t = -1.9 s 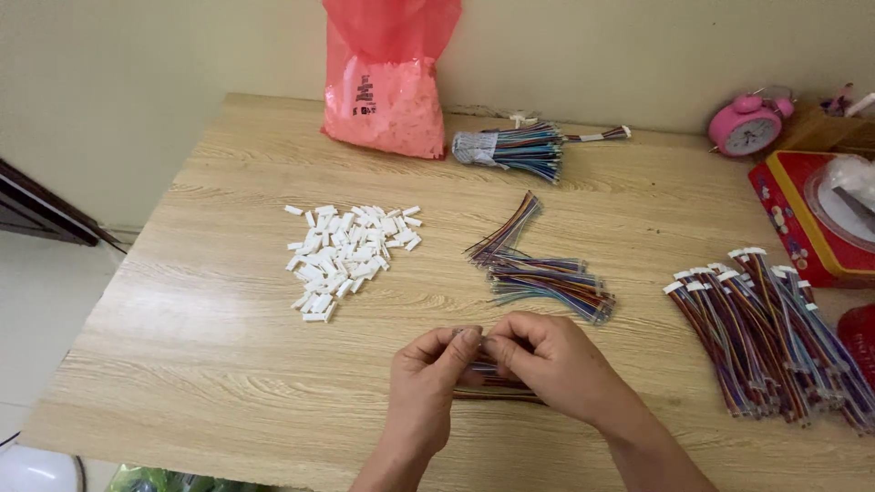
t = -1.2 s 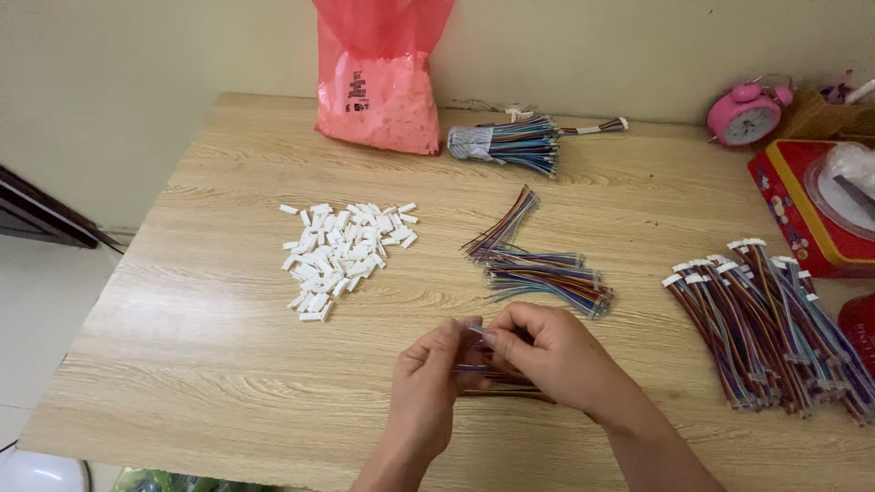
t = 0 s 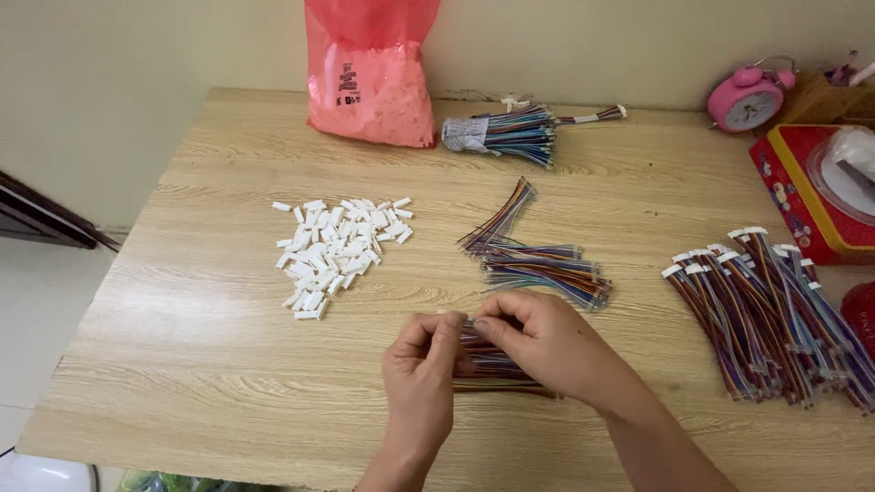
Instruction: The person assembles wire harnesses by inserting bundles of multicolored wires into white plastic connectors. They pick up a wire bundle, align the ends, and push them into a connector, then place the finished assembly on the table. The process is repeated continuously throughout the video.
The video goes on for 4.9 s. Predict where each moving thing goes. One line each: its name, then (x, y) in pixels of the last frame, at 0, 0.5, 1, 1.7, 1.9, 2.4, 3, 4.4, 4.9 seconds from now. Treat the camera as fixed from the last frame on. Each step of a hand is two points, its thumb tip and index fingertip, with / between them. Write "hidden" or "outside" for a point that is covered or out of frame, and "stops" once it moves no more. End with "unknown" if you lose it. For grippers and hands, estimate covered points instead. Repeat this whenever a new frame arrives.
multicolored wire harness with white connector: (479, 342) (479, 342) (484, 340) (507, 346) (505, 342) (510, 343) (507, 344) (515, 348) (520, 345)
left hand: (456, 320)/(465, 328) (437, 321)/(434, 305) (441, 326)/(451, 330) (445, 326)/(457, 331) (446, 328)/(456, 332) (452, 331)/(466, 331) (457, 335)/(468, 333) (467, 338)/(474, 342) (466, 337)/(471, 342)

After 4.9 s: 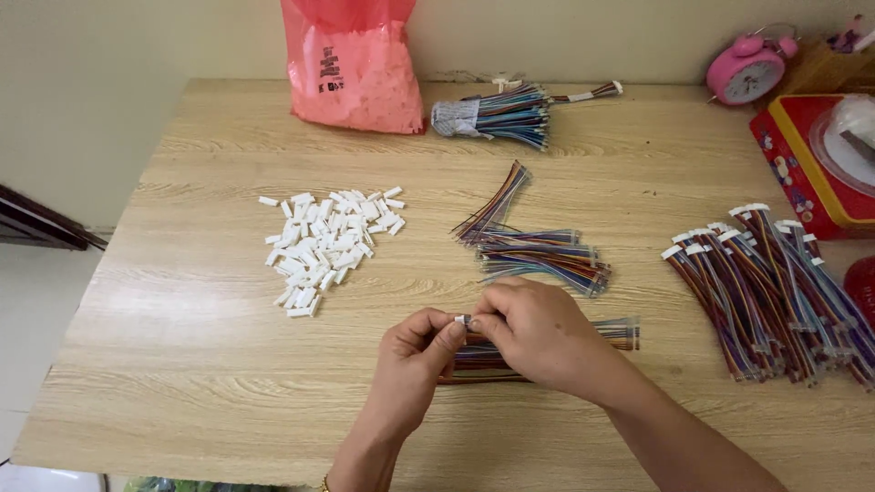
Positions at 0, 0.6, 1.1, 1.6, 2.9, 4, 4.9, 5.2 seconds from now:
multicolored wire harness with white connector: (517, 332) (479, 303) stops
multicolored wire bundle: (495, 202) (495, 202) (493, 185) (504, 165) (413, 293) (463, 307) (477, 306) (477, 318)
left hand: (460, 327)/(465, 332) (430, 312)/(413, 291) (437, 319)/(433, 299) (447, 338)/(439, 313) (469, 294)/(486, 311) (443, 287)/(456, 293) (432, 295)/(465, 298) (445, 305)/(461, 303)
right hand: (471, 322)/(484, 321) (531, 170)/(522, 157) (529, 165)/(511, 147) (543, 148)/(545, 146) (500, 306)/(500, 277) (498, 319)/(501, 303) (482, 307)/(477, 314) (472, 324)/(470, 333)

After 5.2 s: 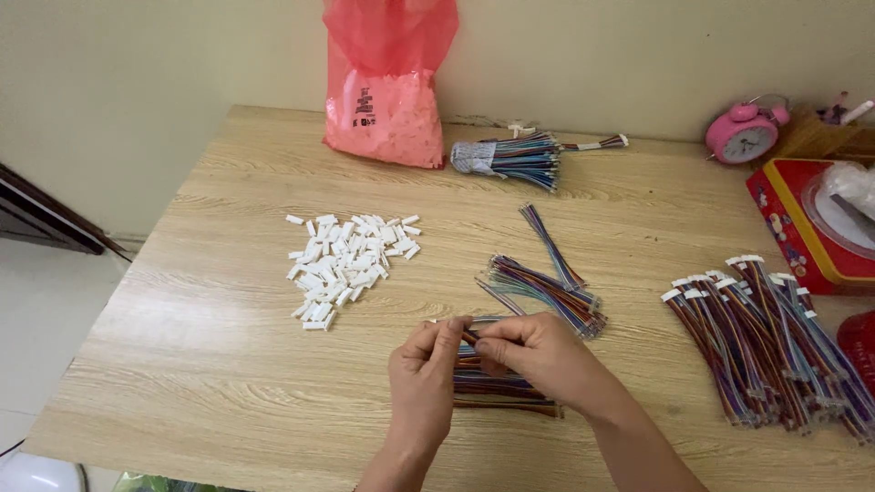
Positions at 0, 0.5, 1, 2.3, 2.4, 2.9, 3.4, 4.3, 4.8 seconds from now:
multicolored wire bundle: (487, 339) (483, 332) (485, 337) (485, 330) (484, 328) (521, 325) (530, 313) (516, 364) (549, 375)
white plastic connector: hidden hidden hidden hidden hidden (415, 249) (429, 281) (463, 354) (461, 358)
left hand: (458, 325)/(472, 325) (450, 322)/(470, 323) (449, 320)/(474, 319) (460, 326)/(468, 325) (458, 323)/(466, 325) (421, 255)/(415, 244) (436, 270)/(436, 260) (458, 358)/(464, 342) (454, 354)/(467, 331)
right hand: (481, 345)/(478, 354) (475, 336)/(465, 337) (476, 338)/(469, 344) (480, 336)/(475, 344) (477, 335)/(479, 346) (500, 317)/(503, 333) (508, 307)/(503, 318) (491, 358)/(484, 367) (496, 376)/(503, 388)

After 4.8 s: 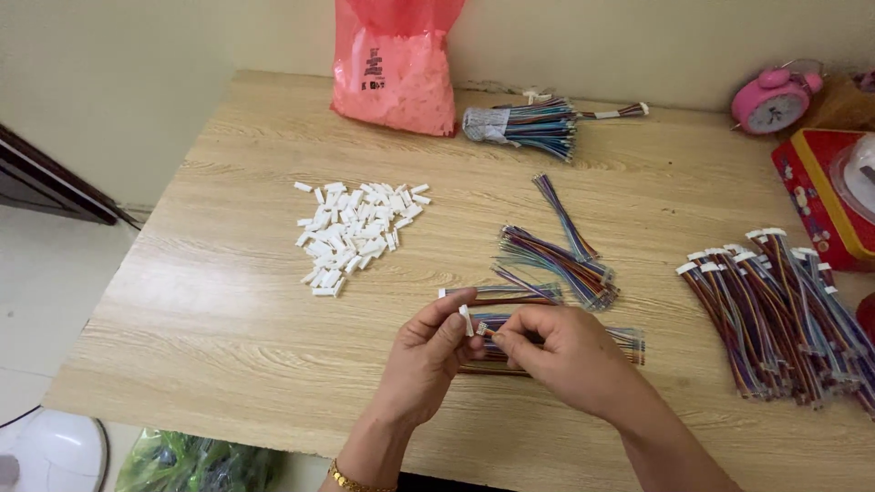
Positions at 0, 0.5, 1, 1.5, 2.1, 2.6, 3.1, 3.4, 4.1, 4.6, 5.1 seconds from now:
multicolored wire bundle: (554, 338) (556, 336) (562, 332) (557, 331) (564, 330) (563, 328) (562, 329) (564, 328) (560, 331) (569, 329) (571, 328)

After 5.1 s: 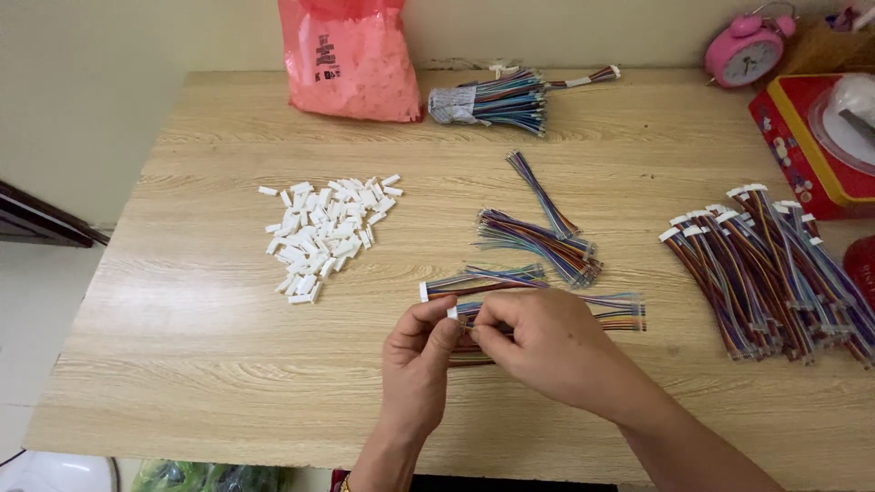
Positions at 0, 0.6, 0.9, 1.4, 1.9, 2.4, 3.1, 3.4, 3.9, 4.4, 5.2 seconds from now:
multicolored wire bundle: (548, 314) (551, 310) (553, 311) (547, 309) (543, 315) (544, 316) (543, 309) (546, 310) (481, 301) (468, 309) (489, 327)
white plastic connector: (453, 316) (454, 310) (456, 311) (455, 310) (454, 313) (456, 315) (454, 312) (457, 312) (408, 297) (393, 311) hidden
thin bunch of blue, gray and purple wires: hidden hidden hidden hidden hidden hidden hidden hidden (519, 280) (465, 262) (417, 291)
left hand: (451, 323)/(454, 305) (444, 311)/(453, 296) (451, 314)/(458, 299) (454, 317)/(462, 314) (447, 315)/(457, 310) (448, 316)/(459, 314) (449, 317)/(458, 315) (451, 321)/(460, 320) (401, 300)/(411, 295) (386, 301)/(388, 286) (486, 306)/(491, 291)
right hand: (478, 330)/(485, 329) (474, 326)/(485, 324) (475, 326)/(486, 326) (476, 328)/(482, 329) (476, 320)/(481, 322) (474, 322)/(481, 324) (471, 327)/(489, 332) (470, 330)/(480, 331) (520, 297)/(508, 267) (525, 290)/(524, 298) (504, 305)/(496, 309)

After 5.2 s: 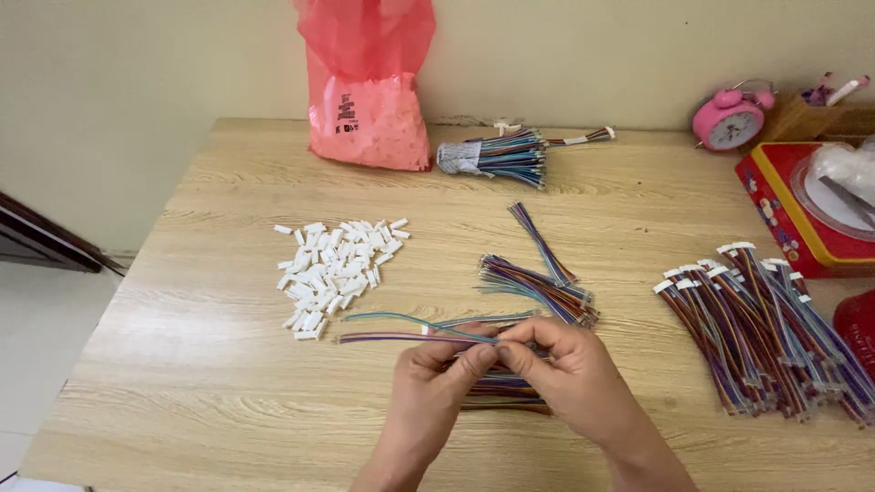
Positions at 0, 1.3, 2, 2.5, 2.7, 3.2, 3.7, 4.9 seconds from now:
multicolored wire bundle: (489, 370) (473, 370) (474, 370) (476, 373) (476, 378) (498, 405) (480, 380) (477, 374)
thin bunch of blue, gray and purple wires: (421, 332) (469, 339) (474, 352) stops
left hand: (488, 350)/(492, 335) (458, 342)/(467, 343) (458, 349)/(467, 352) (460, 350)/(469, 345) (459, 347)/(469, 349) (458, 348)/(471, 342) (467, 351)/(476, 353) (455, 346)/(463, 359)
right hand: (505, 350)/(497, 352) (478, 345)/(477, 328) (484, 362)/(488, 365) (477, 362)/(482, 368) (483, 361)/(488, 357) (488, 357)/(489, 370) (489, 359)/(494, 358) (486, 369)/(499, 374)

